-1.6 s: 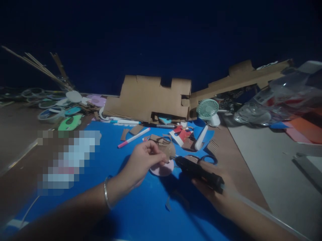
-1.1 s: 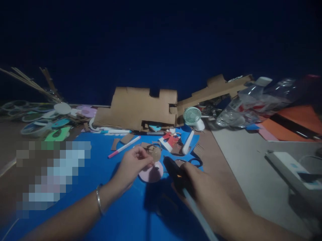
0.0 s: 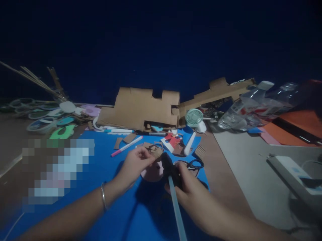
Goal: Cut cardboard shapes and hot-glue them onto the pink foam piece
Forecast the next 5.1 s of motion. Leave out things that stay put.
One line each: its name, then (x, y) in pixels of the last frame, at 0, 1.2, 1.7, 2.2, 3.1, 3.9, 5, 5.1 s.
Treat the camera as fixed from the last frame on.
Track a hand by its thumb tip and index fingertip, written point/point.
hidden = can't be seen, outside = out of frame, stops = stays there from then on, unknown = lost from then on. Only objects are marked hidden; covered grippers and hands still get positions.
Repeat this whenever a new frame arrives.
black hot glue gun: (170, 170) (167, 173) (167, 172) (171, 170) (185, 158) (184, 159) (182, 164) (182, 164)
right hand: (169, 184)/(170, 178) (167, 191)/(168, 182) (165, 188)/(169, 181) (168, 188)/(174, 180) (182, 161)/(181, 175) (181, 164)/(184, 180) (177, 170)/(186, 188) (177, 170)/(187, 188)

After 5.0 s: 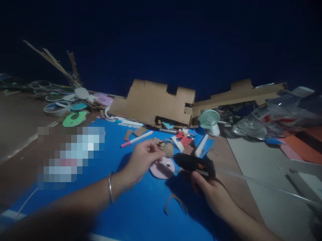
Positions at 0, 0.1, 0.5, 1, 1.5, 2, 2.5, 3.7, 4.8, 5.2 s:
black hot glue gun: (195, 165) (195, 165) (201, 162) (214, 157) (212, 157) (211, 157) (215, 158) (206, 159) (219, 159) (219, 160)
wing-shaped cardboard cutout: (168, 151) (168, 150) (168, 151) (165, 158) (162, 166) (176, 163) (189, 166) (187, 175) (167, 165) (160, 167)
left hand: (165, 153)/(158, 154) (166, 153)/(158, 154) (165, 153)/(158, 155) (163, 160)/(169, 158) (153, 170)/(164, 168) (173, 164)/(170, 159) (184, 168)/(180, 162) (182, 172)/(184, 173) (166, 171)/(169, 159) (161, 169)/(164, 167)
right hand: (191, 170)/(198, 190) (190, 170)/(199, 191) (197, 165)/(194, 178) (211, 159)/(199, 166) (209, 160)/(198, 166) (194, 171)/(193, 162) (198, 169)/(198, 165) (196, 179)/(193, 168) (204, 166)/(199, 161) (219, 161)/(204, 160)

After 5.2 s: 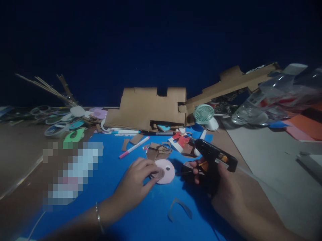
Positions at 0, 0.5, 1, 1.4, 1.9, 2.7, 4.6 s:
black hot glue gun: (215, 157) (214, 156) (213, 155) (212, 155) (216, 155) (259, 143) (237, 134)
left hand: (160, 175)/(163, 172) (156, 179)/(163, 172) (159, 193)/(167, 175) (160, 194)/(167, 174) (164, 196)/(168, 173) (166, 197)/(168, 174) (120, 138)/(117, 138)
right hand: (215, 159)/(201, 160) (211, 160)/(199, 161) (209, 161)/(199, 162) (209, 161)/(198, 162) (213, 161)/(201, 162) (249, 149)/(247, 153) (225, 139)/(222, 140)

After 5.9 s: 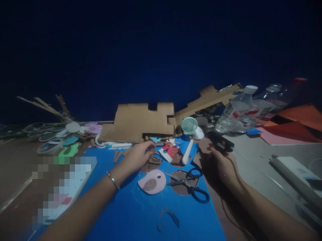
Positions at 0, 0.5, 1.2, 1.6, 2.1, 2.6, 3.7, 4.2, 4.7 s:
black hot glue gun: (220, 142) (217, 142) (223, 149) (226, 154) (226, 154) (226, 154) (224, 148) (212, 147) (199, 158)
tiny cardboard cutout: hidden hidden (174, 149) (177, 156) (176, 158) (177, 156) (175, 160) (172, 146) (174, 152)
left hand: (153, 150)/(155, 148) (177, 159)/(179, 160) (173, 148)/(175, 153) (180, 155)/(181, 156) (178, 155)/(179, 159) (174, 160)/(178, 155) (178, 164)/(177, 163) (170, 147)/(170, 148) (173, 151)/(172, 151)
right hand: (211, 148)/(209, 149) (209, 147)/(206, 147) (229, 152)/(221, 142) (179, 155)/(176, 155) (179, 162)/(175, 163) (177, 159)/(180, 161) (232, 156)/(225, 146) (217, 154)/(203, 156) (199, 162)/(196, 174)

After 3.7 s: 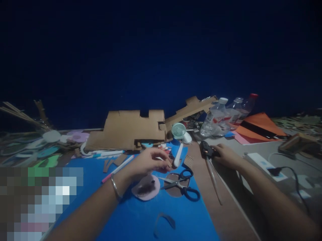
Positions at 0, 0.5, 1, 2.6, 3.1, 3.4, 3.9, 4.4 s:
black hot glue gun: (209, 151) (200, 149) (189, 159) hidden hidden hidden (190, 161) (189, 161)
tiny cardboard cutout: (170, 161) (166, 149) (168, 155) hidden hidden (166, 152) (168, 154) (168, 155)
left hand: (172, 165)/(172, 165) (165, 150)/(164, 152) (167, 154)/(166, 154) (233, 185)/(231, 190) (226, 180)/(235, 185) (165, 151)/(166, 151) (166, 155)/(166, 155) (166, 154)/(167, 154)
right hand: (216, 157)/(210, 148) (204, 154)/(193, 158) (190, 162)/(188, 174) unknown

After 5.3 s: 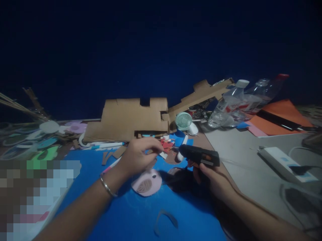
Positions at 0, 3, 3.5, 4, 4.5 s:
black hot glue gun: (200, 157) (221, 150) stops
tiny cardboard cutout: (162, 152) (110, 130) (117, 137) (100, 137) (69, 134)
left hand: (160, 152)/(165, 153) (106, 129)/(112, 128) (113, 136)/(119, 135) (95, 135)/(103, 135) (64, 133)/(72, 130)

